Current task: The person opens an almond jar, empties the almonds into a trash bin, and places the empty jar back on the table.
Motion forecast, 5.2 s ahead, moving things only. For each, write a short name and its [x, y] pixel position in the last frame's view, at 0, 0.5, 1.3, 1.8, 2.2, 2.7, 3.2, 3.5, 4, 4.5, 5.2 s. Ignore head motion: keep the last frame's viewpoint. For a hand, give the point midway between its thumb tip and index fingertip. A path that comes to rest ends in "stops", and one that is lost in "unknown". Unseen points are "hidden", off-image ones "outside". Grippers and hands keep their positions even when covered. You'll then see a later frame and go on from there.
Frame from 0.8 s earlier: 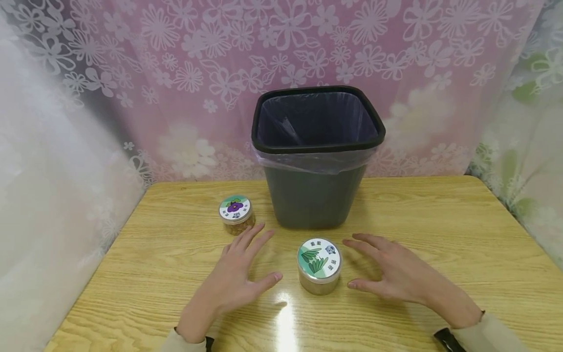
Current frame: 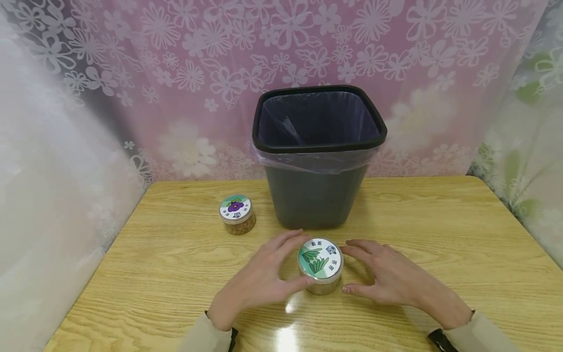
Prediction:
clear plastic almond jar: [320, 276] [320, 276] [321, 270] [320, 265] [321, 264] [319, 264] [318, 267] [319, 266] [321, 262] stops
jar lid with green and white label: [319, 258] [319, 258] [312, 249] [302, 245] [298, 247] [296, 251] [292, 258] stops
left hand: [319, 256] [332, 260] [326, 248] [309, 237] [307, 240] [307, 244] [305, 254] stops
right hand: [346, 266] [344, 267] [341, 264] [330, 259] [325, 258] [324, 261] [324, 264] [327, 263] stops

